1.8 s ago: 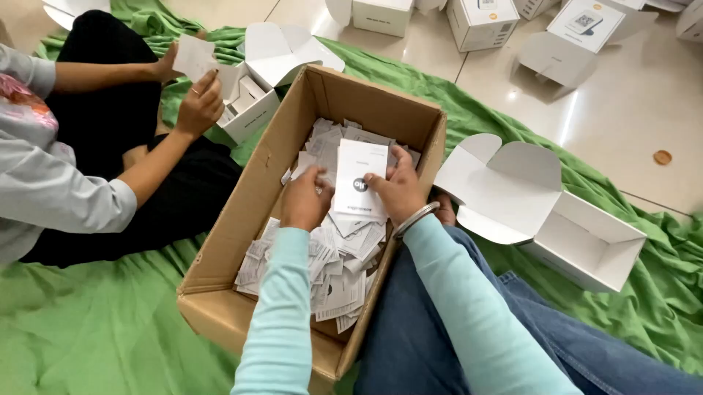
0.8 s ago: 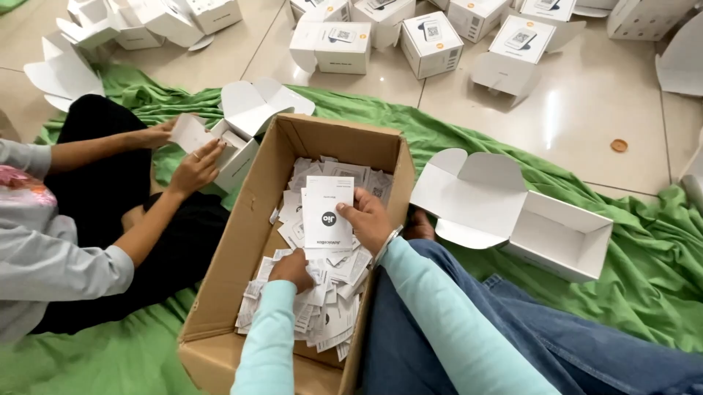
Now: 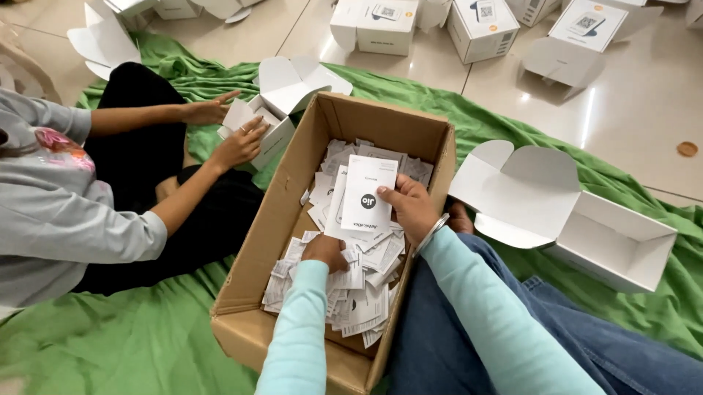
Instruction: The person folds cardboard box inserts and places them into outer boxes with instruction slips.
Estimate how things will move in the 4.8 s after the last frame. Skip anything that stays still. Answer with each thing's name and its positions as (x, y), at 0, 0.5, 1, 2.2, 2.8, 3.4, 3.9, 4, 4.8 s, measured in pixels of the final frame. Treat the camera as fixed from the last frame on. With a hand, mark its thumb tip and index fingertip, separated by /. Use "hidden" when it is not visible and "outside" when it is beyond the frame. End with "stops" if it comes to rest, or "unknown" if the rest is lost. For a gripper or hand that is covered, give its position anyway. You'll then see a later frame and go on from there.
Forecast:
Jio instruction slips: (366, 197) (373, 198) (577, 204) outside (680, 207) (673, 220) (626, 222) (620, 225) (589, 227)
left hand: (348, 266)/(339, 248) (346, 215)/(347, 209) (506, 147)/(530, 170) (634, 220)/(639, 219) (638, 208)/(638, 202) (608, 196)/(615, 173) (587, 204)/(580, 187) (583, 207)/(574, 187) (566, 200)/(563, 195)
right hand: (379, 189)/(374, 182) (391, 190)/(385, 180) (595, 197)/(585, 189) outside (682, 218)/(691, 222) (673, 227)/(668, 224) (634, 230)/(629, 224) (628, 233)/(623, 224) (600, 235)/(601, 227)

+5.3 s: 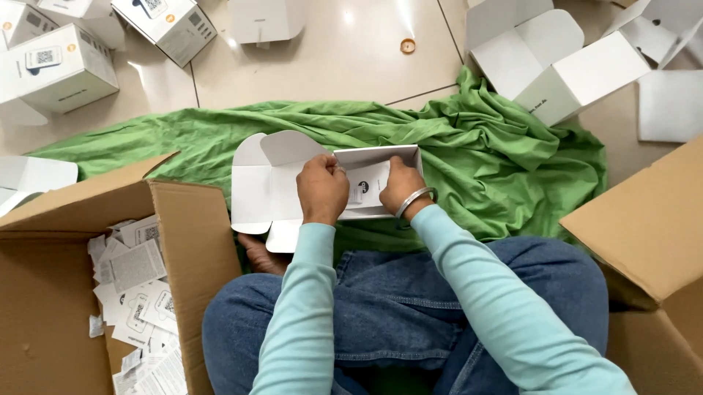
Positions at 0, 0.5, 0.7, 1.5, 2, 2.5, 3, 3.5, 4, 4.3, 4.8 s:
Jio instruction slips: (366, 187) (366, 190) (365, 190) (422, 209) hidden hidden hidden hidden hidden hidden hidden
left hand: (339, 168)/(337, 162) (343, 168)/(337, 164) (342, 165)/(338, 162) (562, 156)/(545, 192) outside outside outside outside outside outside outside
right hand: (391, 185)/(395, 169) (390, 191)/(401, 169) (377, 197)/(398, 163) (670, 231)/(658, 227) outside outside outside outside outside outside outside

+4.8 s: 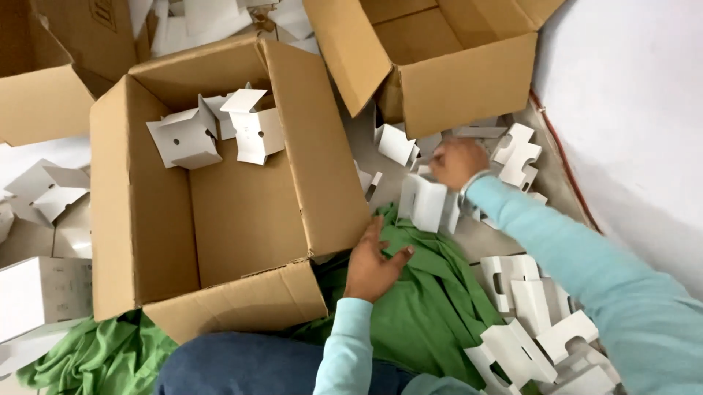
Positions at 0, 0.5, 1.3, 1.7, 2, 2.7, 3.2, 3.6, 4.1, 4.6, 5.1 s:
white cardboard insert with round hole: (395, 144) (395, 144) (379, 183) (405, 191) (408, 226) (380, 257) (446, 198) (434, 223) (406, 224) (385, 227) (392, 204)
white cardboard insert with round hole: hidden hidden hidden hidden hidden (397, 281) (383, 246) (391, 243) (373, 240) (377, 252) (386, 218)
folded white cardboard insert: (428, 203) (418, 227) (449, 241) stops
left hand: (411, 251)/(379, 217) (392, 247)/(357, 223) (373, 244)/(346, 227) (363, 248)/(340, 230) (365, 247)/(358, 237) (393, 277)/(381, 239) (391, 264)/(342, 243) (384, 259)/(379, 252) (431, 256)/(413, 232) (396, 261)/(367, 248) (426, 271)/(379, 223)
right hand: (433, 163)/(438, 161) (426, 195)/(422, 193) (384, 207)/(380, 179) (427, 181)/(419, 173) (431, 214)/(426, 214) (408, 221)/(401, 217) (475, 173)/(463, 173) (455, 186)/(466, 173) (436, 217)/(455, 188) (396, 247)/(405, 220) (432, 209)/(425, 198)

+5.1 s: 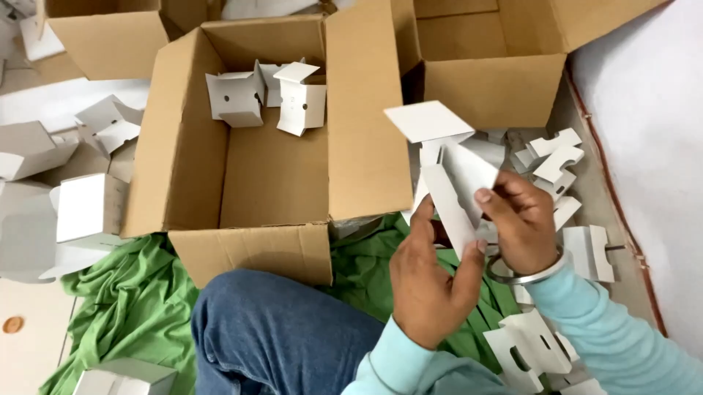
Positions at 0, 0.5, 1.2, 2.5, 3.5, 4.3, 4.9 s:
white cardboard insert with round hole: (450, 176) (287, 138) (281, 178) stops
white cardboard insert with round hole: (431, 197) (303, 170) (245, 151) stops
narrow white slotted cardboard insert: hidden hidden (396, 187) outside outside outside outside
left hand: (473, 244)/(435, 191) (286, 156)/(215, 138) (417, 238)/(397, 201) outside outside outside outside
right hand: (483, 194)/(475, 183) (346, 151)/(359, 100) (406, 203)/(403, 194) outside/(15, 378) outside outside outside/(88, 369)

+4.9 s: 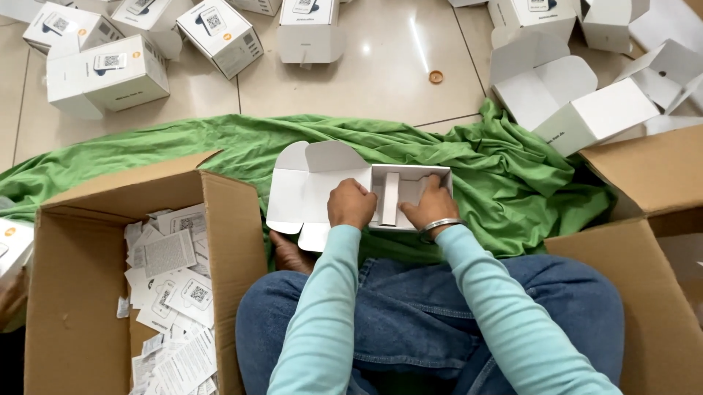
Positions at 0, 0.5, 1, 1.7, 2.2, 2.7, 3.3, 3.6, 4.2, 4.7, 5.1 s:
white outer box with hinged lid: (398, 197) (398, 197) (398, 197) (398, 197) (398, 197) (398, 197) (398, 197) (398, 197) (376, 217) stops
white cardboard insert with round hole: outside outside outside outside outside outside (439, 262) (360, 196) (403, 199) (390, 209) (389, 209)
narrow white slotted cardboard insert: (398, 200) (395, 200) (390, 194) (372, 207) stops
left hand: (371, 196)/(365, 197) (376, 197)/(363, 201) (383, 205)/(364, 201) (421, 182)/(419, 186) outside outside (422, 245)/(432, 231) (334, 190)/(331, 172) (354, 189)/(359, 199) (355, 202)/(356, 204) (359, 203)/(354, 204)
right hand: (400, 206)/(434, 181) (419, 203)/(428, 185) (409, 204)/(413, 199) (494, 216)/(492, 202) outside outside (505, 340)/(493, 328) (381, 267)/(402, 201) (396, 234)/(411, 148) (390, 244)/(394, 164) (394, 243)/(387, 172)

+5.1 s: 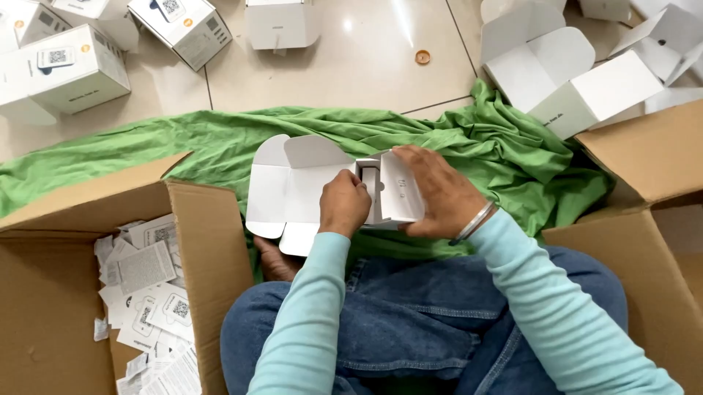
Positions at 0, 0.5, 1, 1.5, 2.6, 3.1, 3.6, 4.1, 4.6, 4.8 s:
white outer box with hinged lid: (376, 195) (378, 194) (378, 195) (384, 197) (373, 195) (375, 202) (380, 198) (393, 197) (387, 196) (384, 192)
white cardboard insert with round hole: (398, 190) (401, 191) (399, 192) (395, 196) (378, 191) (375, 199) (382, 204) (390, 215) (387, 219) hidden
left hand: (363, 185)/(357, 186) (365, 184)/(360, 186) (368, 187)/(360, 186) (373, 195)/(357, 193) (359, 195)/(356, 185) (336, 172)/(339, 181) (342, 182)/(337, 178) (354, 206)/(349, 202) (354, 209)/(347, 198) (367, 205)/(338, 186)
right hand: (408, 227)/(398, 149) (411, 224)/(400, 152) (406, 223)/(398, 150) (411, 207)/(417, 189) (409, 203)/(418, 196) (392, 166)/(407, 135) (410, 173)/(415, 166) (419, 188)/(424, 187) (407, 194)/(408, 175) (400, 195)/(400, 180)

